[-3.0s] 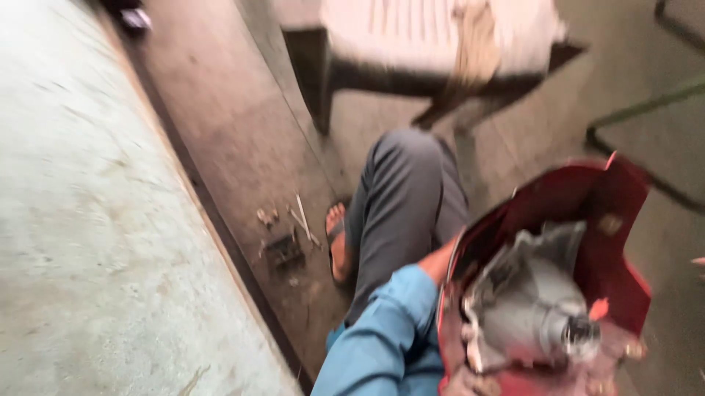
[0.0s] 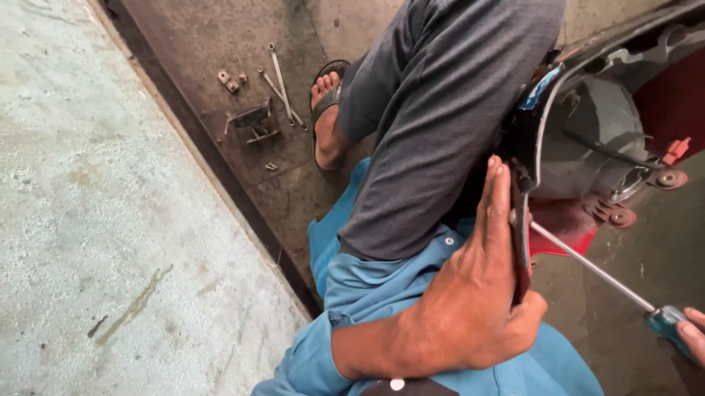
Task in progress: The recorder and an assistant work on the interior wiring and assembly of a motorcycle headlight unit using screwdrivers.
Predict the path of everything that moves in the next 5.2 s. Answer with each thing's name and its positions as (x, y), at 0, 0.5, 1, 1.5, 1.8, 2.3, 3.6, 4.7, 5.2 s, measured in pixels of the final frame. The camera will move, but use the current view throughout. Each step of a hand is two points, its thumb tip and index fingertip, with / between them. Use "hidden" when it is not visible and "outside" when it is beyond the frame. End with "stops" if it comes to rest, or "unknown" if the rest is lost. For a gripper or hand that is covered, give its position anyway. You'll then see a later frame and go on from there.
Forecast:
red motorcycle headlight assembly: (606, 148) (599, 147) (588, 147) (600, 148) (627, 164) (632, 152) (602, 197) (647, 133) (626, 126)
teal-handled screwdriver: hidden (636, 297) (641, 293) (640, 296) (595, 291) (596, 283) (593, 270) (611, 242) hidden
left hand: (528, 293)/(482, 176) (529, 291)/(481, 172) (524, 287)/(476, 169) (528, 287)/(485, 166) (523, 293)/(479, 168) (518, 277)/(489, 162) (483, 267)/(476, 176) (523, 265)/(502, 170) (507, 253)/(488, 170)

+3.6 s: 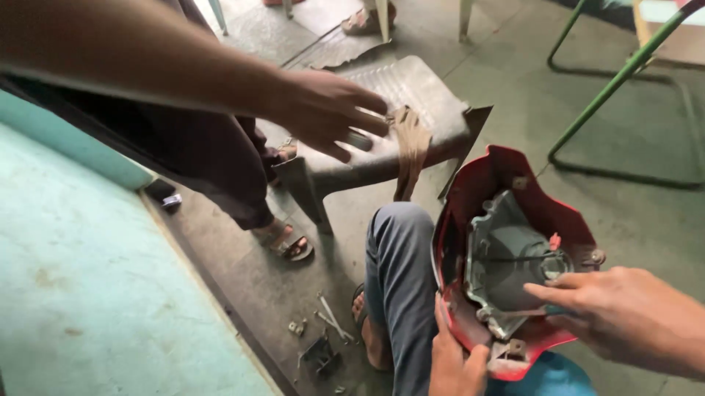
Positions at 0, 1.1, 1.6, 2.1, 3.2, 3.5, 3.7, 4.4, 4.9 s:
red motorcycle headlight assembly: (512, 264) (489, 226) (486, 225) (535, 216) (439, 125) (426, 125) (433, 126) (420, 121) (428, 124)
teal-handled screwdriver: (540, 311) (520, 288) hidden hidden (518, 54) (483, 40) (482, 46) (509, 167) (512, 153)
left hand: (479, 348)/(439, 289) (492, 330)/(438, 278) (489, 329)/(438, 282) (477, 301)/(444, 259) (474, 196)/(459, 190) (472, 195)/(461, 189) (497, 195)/(450, 176) (471, 160)/(439, 135) (479, 159)/(455, 133)
right hand: (551, 332)/(530, 306) (552, 313)/(539, 297) (513, 290)/(519, 291) unknown

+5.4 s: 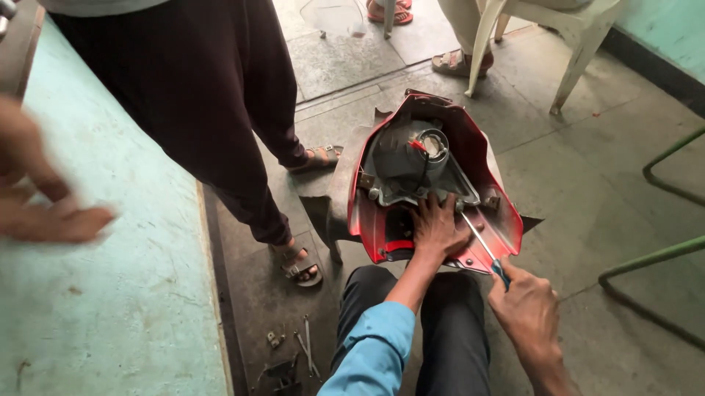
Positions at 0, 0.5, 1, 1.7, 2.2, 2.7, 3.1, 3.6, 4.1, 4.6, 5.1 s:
red motorcycle headlight assembly: (427, 178) (427, 176) (428, 179) (422, 178) (417, 171) (416, 181) (415, 177) (410, 167) (416, 180) (421, 175) (419, 165)
teal-handled screwdriver: (490, 256) (489, 253) (492, 236) (489, 229) (485, 224) (474, 222) (483, 220) (481, 228) (485, 228) (486, 223) (483, 213)
left hand: (480, 226)/(450, 191) (480, 224)/(449, 190) (476, 231)/(449, 193) (469, 236)/(449, 193) (468, 234)/(448, 188) (462, 240)/(443, 198) (463, 237)/(443, 196) (462, 236)/(446, 189) (467, 245)/(455, 207) (464, 233)/(449, 191) (460, 268)/(458, 234)
right hand: (493, 272)/(502, 254) (492, 272)/(498, 257) (519, 262)/(506, 239) (526, 251)/(497, 223) (507, 246)/(495, 228) (482, 233)/(475, 215) (509, 249)/(491, 233) (504, 251)/(485, 231) (495, 239)/(508, 256) (491, 234)/(497, 231) (494, 232)/(493, 228)

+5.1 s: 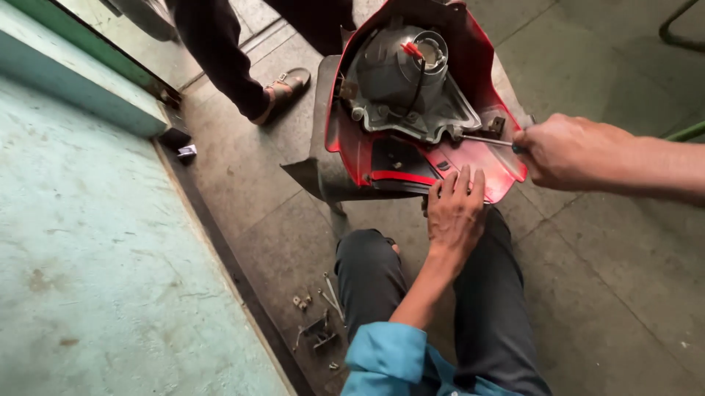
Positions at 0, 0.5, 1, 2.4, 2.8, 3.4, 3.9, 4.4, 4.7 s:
red motorcycle headlight assembly: (421, 97) (417, 102) (414, 107) (404, 127) (404, 128) (391, 114) (380, 103) (373, 109) (371, 110)
teal-handled screwdriver: (507, 143) (506, 143) (503, 149) (489, 155) (470, 155) (403, 181) (411, 206) (421, 225) (425, 227)
left hand: (485, 209)/(479, 172) (470, 180)/(469, 161) (466, 184)/(468, 169) (361, 138)/(301, 108) (422, 201)/(352, 181) (367, 193)/(354, 163) (374, 196)/(354, 170) (393, 192)/(376, 182) (399, 196)/(370, 180)
right hand: (524, 164)/(520, 158) (547, 160)/(516, 135) (535, 163)/(520, 136) (495, 183)/(506, 155) (474, 188)/(483, 157) (414, 206)/(418, 179) (425, 229)/(427, 202) (436, 247)/(436, 221) (441, 249)/(440, 224)

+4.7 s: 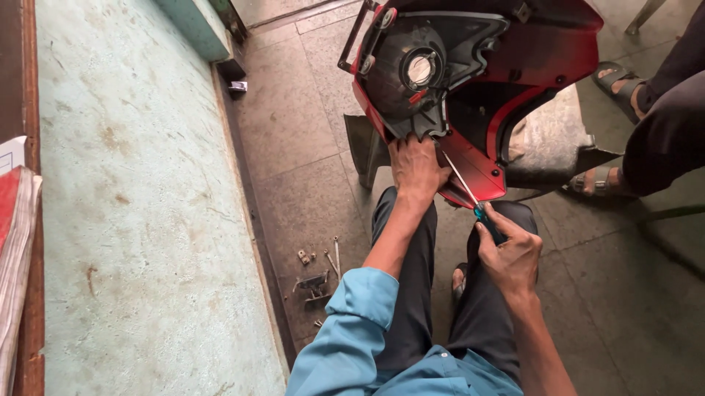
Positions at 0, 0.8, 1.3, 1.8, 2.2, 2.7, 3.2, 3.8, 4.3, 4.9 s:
red motorcycle headlight assembly: (457, 79) (460, 81) (457, 84) (456, 84) (459, 73) (447, 74) (466, 79) (472, 72) (484, 108) (490, 105)
teal-handled screwdriver: (474, 200) (484, 171) (481, 165) (480, 168) (481, 161) (470, 177) (513, 160) (503, 151) (601, 118) (459, 145)
left hand: (449, 169)/(429, 146) (461, 181)/(423, 133) (463, 186)/(423, 136) (458, 185)/(425, 133) (462, 182)/(425, 128) (456, 173)/(420, 124) (450, 149)/(438, 145) (394, 38)/outside (432, 168)/(376, 143) (438, 197)/(374, 172)
right hand: (482, 223)/(490, 201) (514, 197)/(494, 171) (505, 194)/(489, 166) (491, 184)/(488, 164) (490, 167)/(515, 184) (483, 178)/(486, 207) (488, 181)/(502, 183) (483, 178)/(502, 166) (558, 151)/(567, 155) (457, 175)/(478, 154)

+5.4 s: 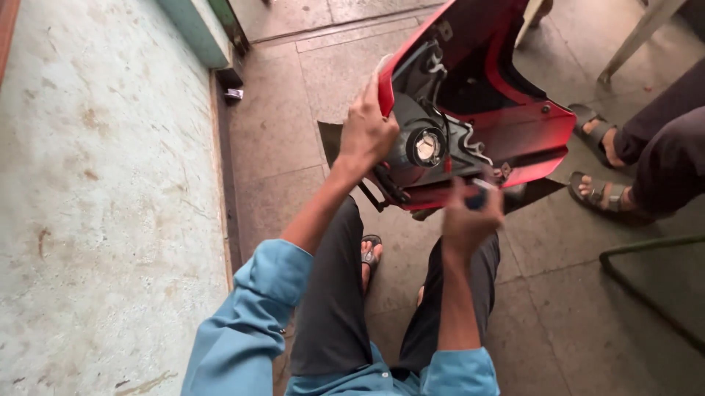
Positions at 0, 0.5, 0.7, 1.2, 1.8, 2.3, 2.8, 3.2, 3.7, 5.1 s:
red motorcycle headlight assembly: (463, 116) (502, 74) (476, 60) (449, 56) (458, 71) (468, 66) (467, 71) (468, 71) (468, 71) (446, 101)
teal-handled screwdriver: (480, 187) (600, 144) (591, 109) (551, 117) (436, 189) (428, 193) (420, 186) (417, 181) (415, 178) (425, 163)
left hand: (389, 112)/(374, 66) (389, 98)/(374, 71) (374, 104)/(359, 82) (386, 132)/(375, 112) (395, 144)/(371, 122) (405, 149)/(370, 122) stops
right hand: (459, 179)/(480, 173) (541, 131)/(562, 128) (533, 112)/(543, 117) (502, 127)/(529, 129) (430, 218)/(445, 199) (435, 219)/(447, 198) (424, 206)/(436, 185) (422, 204)/(428, 183) (417, 200)/(423, 179) (425, 172)/(436, 165)

